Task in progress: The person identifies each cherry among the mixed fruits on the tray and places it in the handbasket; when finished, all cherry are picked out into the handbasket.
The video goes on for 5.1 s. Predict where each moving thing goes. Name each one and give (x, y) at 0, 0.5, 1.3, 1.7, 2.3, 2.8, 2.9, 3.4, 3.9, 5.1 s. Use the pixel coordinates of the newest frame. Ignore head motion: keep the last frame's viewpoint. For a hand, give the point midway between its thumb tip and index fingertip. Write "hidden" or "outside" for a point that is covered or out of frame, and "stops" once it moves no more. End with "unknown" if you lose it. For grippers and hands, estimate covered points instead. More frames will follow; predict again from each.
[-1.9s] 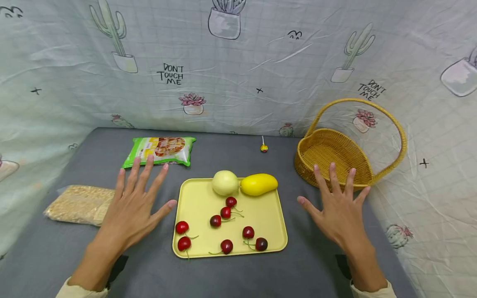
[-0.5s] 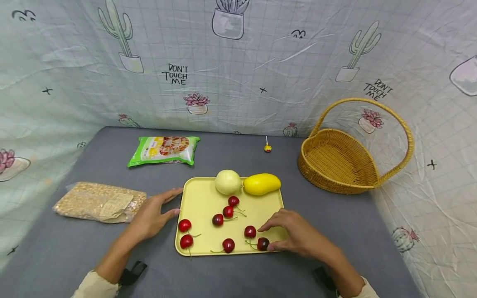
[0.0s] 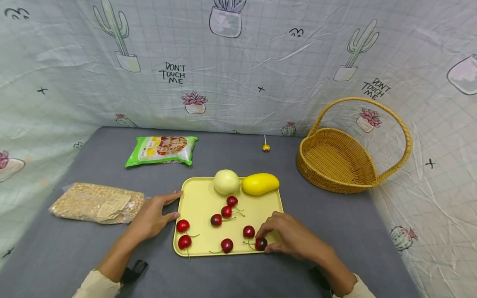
dark red-black cherry: (261, 244) (260, 235) (266, 204) (281, 180) (305, 152) (312, 145) (312, 145) (313, 151) (310, 158) (310, 158)
right hand: (259, 248) (258, 239) (266, 206) (282, 183) (307, 153) (314, 145) (314, 145) (313, 153) (311, 159) (315, 153)

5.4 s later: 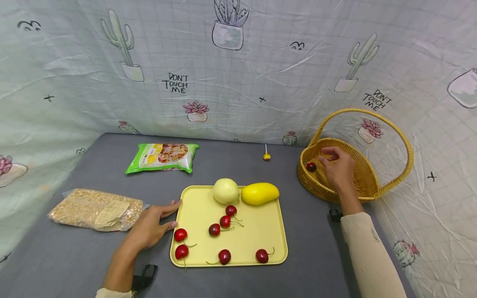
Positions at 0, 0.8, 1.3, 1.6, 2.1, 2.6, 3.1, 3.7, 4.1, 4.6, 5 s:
red cherry: (262, 256) (262, 256) (262, 256) (262, 256) (262, 256) (260, 249) (259, 233) (274, 199) (288, 185) (303, 166) (313, 156)
right hand: (321, 154) (310, 168) (284, 201) (267, 229) (258, 258) (256, 256) (256, 238) (273, 202) (285, 188) (301, 168) (311, 157)

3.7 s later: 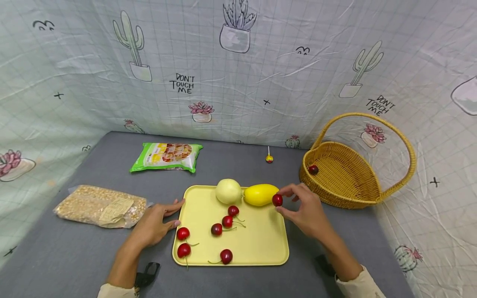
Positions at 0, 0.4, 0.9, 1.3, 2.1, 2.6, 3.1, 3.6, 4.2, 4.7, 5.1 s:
red cherry: (277, 200) (290, 187) (306, 168) (316, 159) (328, 151) (325, 159) (322, 164) stops
right hand: (276, 203) (288, 189) (304, 170) (314, 160) (328, 150) (325, 159) (323, 164) (322, 165) (332, 154) (332, 142) (310, 144)

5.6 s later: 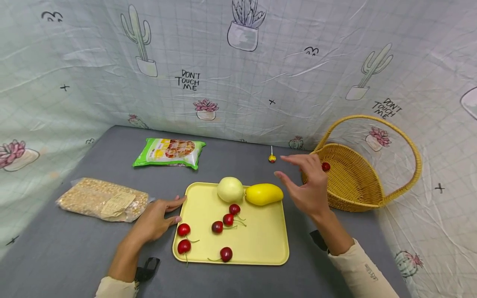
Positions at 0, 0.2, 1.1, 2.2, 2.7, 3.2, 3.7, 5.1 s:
dark red cherry: (226, 254) (226, 254) (226, 254) (231, 238) (250, 205) (272, 182) (297, 167) (336, 156)
right hand: (278, 166) (261, 180) (226, 251) (226, 243) (244, 210) (269, 185) (295, 168) (336, 155)

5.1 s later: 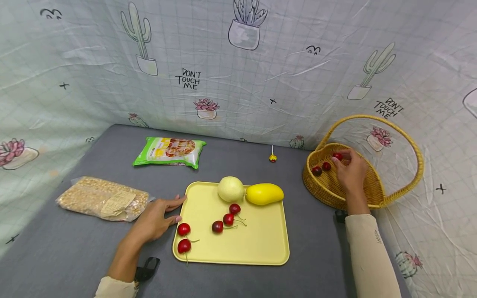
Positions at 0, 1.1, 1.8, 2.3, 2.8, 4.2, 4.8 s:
dark red cherry: (338, 156) (335, 170) stops
right hand: (337, 155) (334, 169) (347, 153) (342, 146) (304, 164) (243, 223) (245, 221)

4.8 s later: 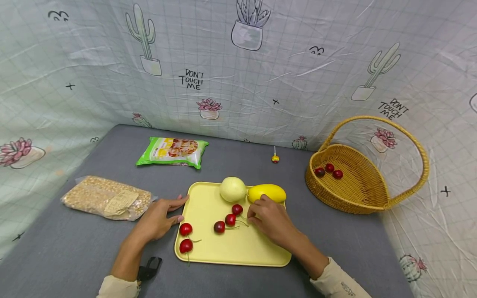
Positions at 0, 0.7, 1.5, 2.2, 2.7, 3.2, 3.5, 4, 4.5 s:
deep red cherry: (237, 209) (251, 194) (293, 170) (322, 166) (329, 167) (329, 175) stops
right hand: (247, 221) (265, 205) (306, 182) (335, 176) (340, 175) (339, 182) (338, 183) (339, 177) (343, 169)

